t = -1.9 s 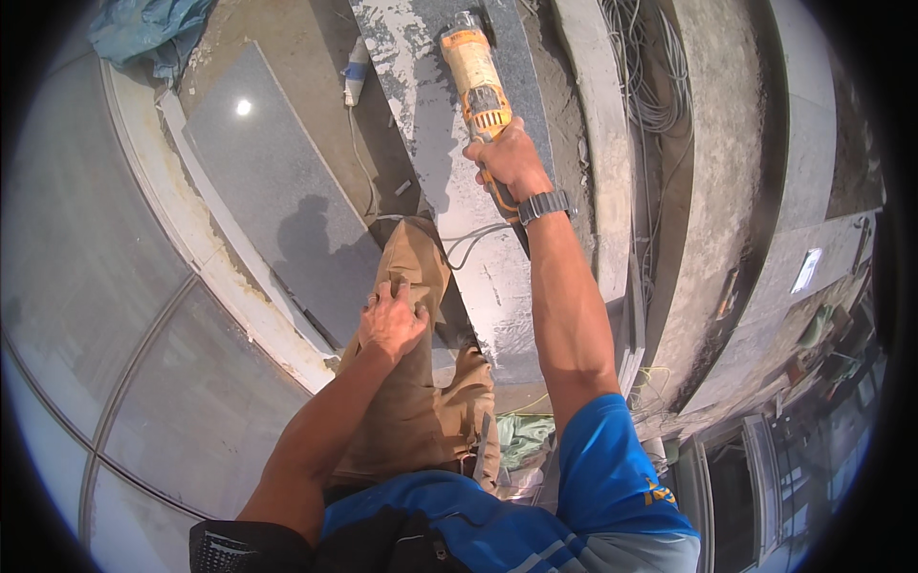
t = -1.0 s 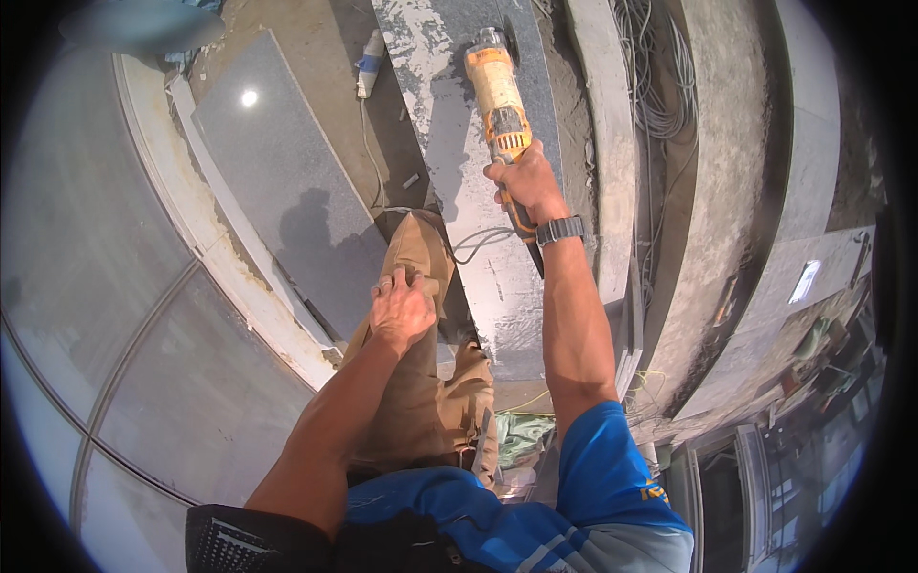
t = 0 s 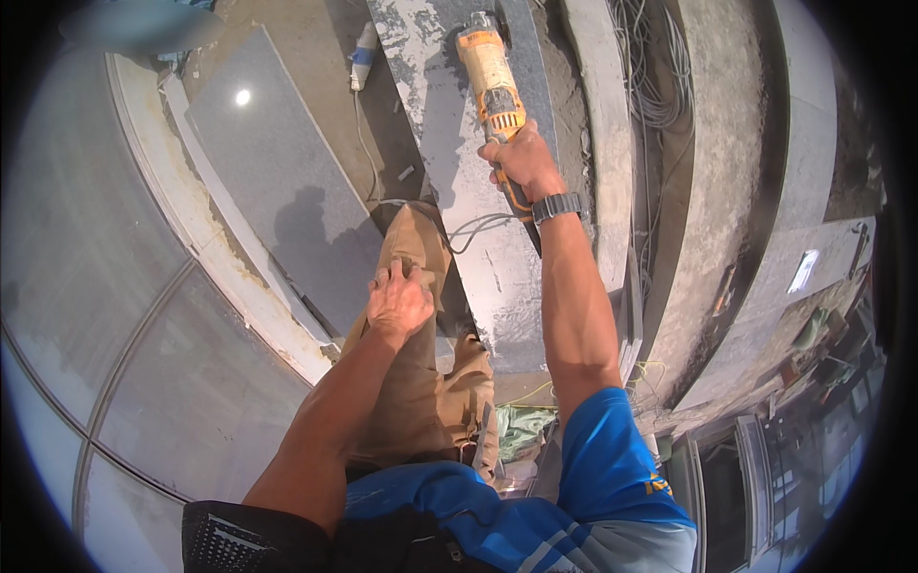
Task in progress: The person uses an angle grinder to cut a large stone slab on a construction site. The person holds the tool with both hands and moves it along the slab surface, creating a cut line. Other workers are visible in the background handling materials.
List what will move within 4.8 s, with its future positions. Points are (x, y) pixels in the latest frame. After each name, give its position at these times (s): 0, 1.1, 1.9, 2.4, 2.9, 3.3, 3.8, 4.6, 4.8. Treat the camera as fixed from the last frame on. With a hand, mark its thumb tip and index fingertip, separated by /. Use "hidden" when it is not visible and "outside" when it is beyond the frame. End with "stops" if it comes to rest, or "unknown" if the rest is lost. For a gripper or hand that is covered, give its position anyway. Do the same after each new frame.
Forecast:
left hand: (422, 294)/(414, 268) (422, 291)/(414, 264) (422, 291)/(413, 265) (421, 293)/(414, 265) (422, 291)/(414, 264) (464, 73)/(445, 88) (484, 31)/(488, 49) unknown

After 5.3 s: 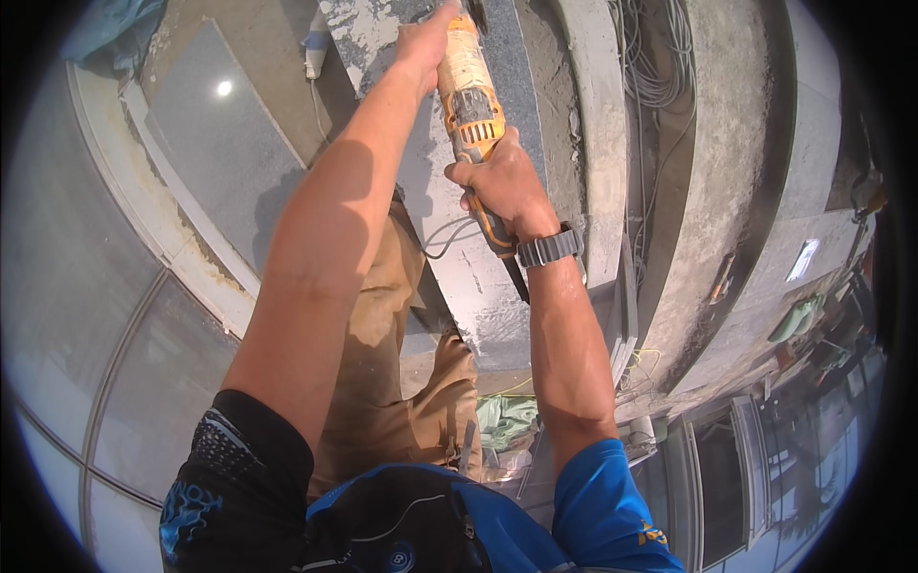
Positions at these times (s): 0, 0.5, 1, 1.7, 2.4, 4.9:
yellow angle grinder: (473, 117) (479, 134) (470, 102) (477, 136) (468, 99) (476, 132)
left hand: (453, 9)/(459, 31) (458, 17)/(463, 39) outside/(450, 18) (453, 24)/(458, 45) (453, 12)/(428, 30) unknown
right hand: (451, 168)/(485, 149) (455, 184)/(490, 162) (447, 152)/(484, 133) (455, 187)/(490, 165) (446, 149)/(482, 131) (456, 183)/(490, 160)

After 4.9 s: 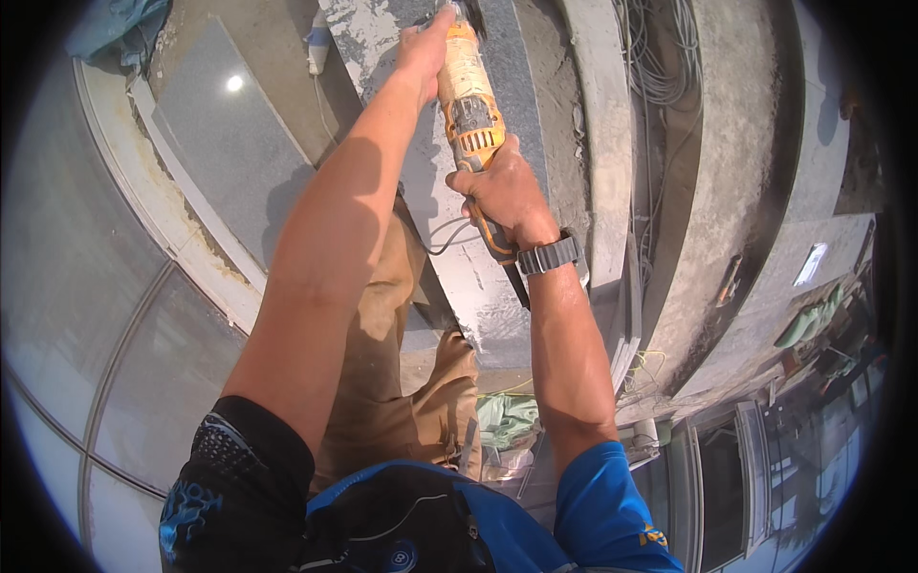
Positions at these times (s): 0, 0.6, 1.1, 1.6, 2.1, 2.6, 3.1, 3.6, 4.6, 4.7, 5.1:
yellow angle grinder: (473, 126) (476, 139) (465, 97) (477, 139) (479, 147) (470, 110) (476, 128) (480, 150) (472, 106) (473, 117) (483, 159)
right hand: (452, 177)/(488, 154) (455, 190)/(489, 167) (443, 150)/(478, 131) (456, 189)/(491, 168) (459, 199)/(493, 177) (447, 162)/(481, 142) (454, 178)/(489, 156) (458, 202)/(491, 178) (449, 160)/(484, 139) (451, 170)/(487, 149) (460, 209)/(495, 188)

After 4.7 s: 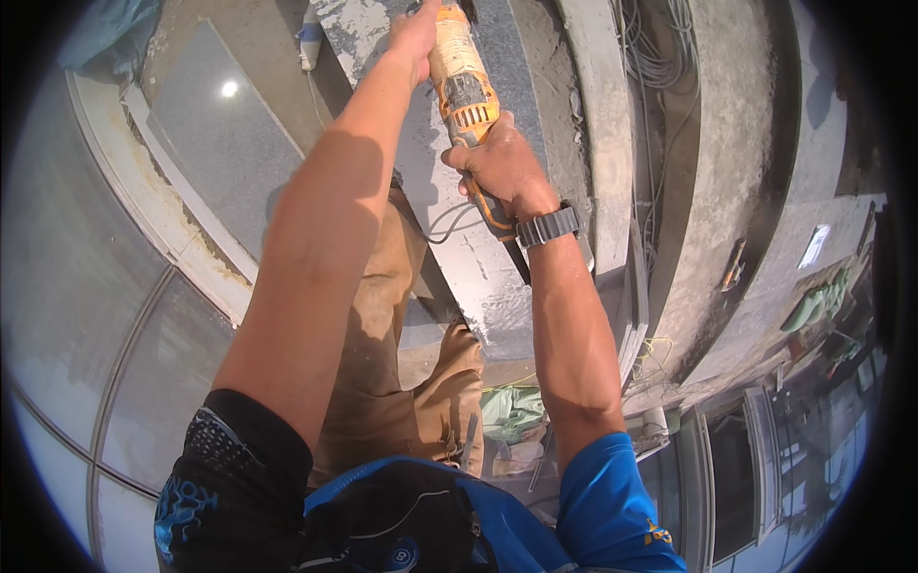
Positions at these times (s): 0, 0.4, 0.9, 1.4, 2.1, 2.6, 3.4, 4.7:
yellow angle grinder: (468, 103) (480, 145) (471, 117) (472, 113) (479, 148) (481, 155) (468, 109) (278, 418)
left hand: outside/(423, 22) (445, 17)/(426, 45) (438, 6)/(414, 33) (436, 5)/(418, 31) (446, 24)/(418, 50) (447, 30)/(420, 55) (432, 4)/(437, 27) (197, 452)/(246, 400)
right hand: (447, 156)/(483, 134) (458, 195)/(493, 173) (450, 168)/(483, 146) (451, 165)/(486, 143) (459, 199)/(495, 177) (461, 207)/(494, 181) (447, 162)/(481, 139) (526, 430)/(524, 422)

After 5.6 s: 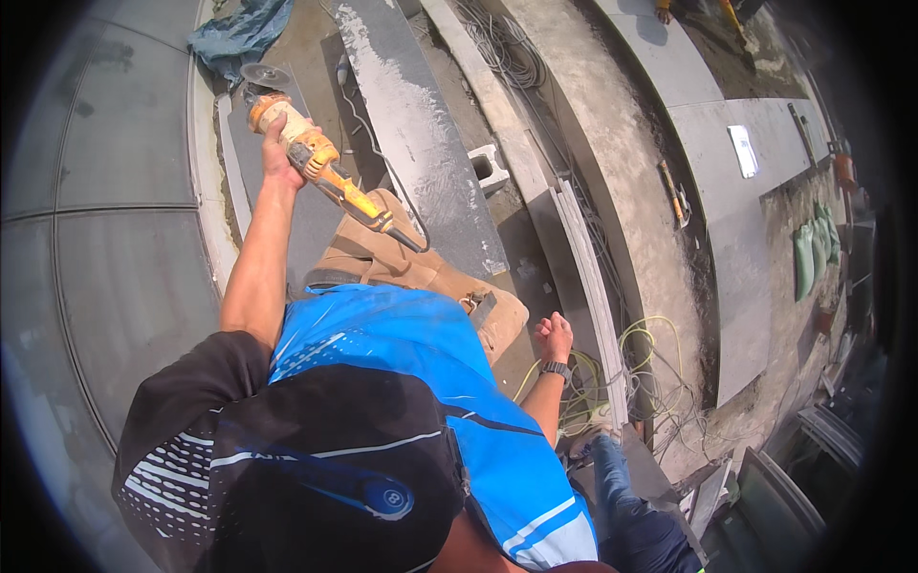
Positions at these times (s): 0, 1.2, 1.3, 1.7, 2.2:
yellow angle grinder: (310, 152) (280, 126) (285, 123) (302, 145) (320, 150)
left hand: (280, 115)/(304, 120) (237, 105)/(259, 97) (243, 105)/(266, 95) (256, 118)/(278, 116) (286, 126)/(308, 124)
right hand: (554, 312)/(551, 312) (537, 330)/(533, 329) (541, 323)/(536, 322) (525, 323)/(520, 321) (551, 250)/(550, 251)

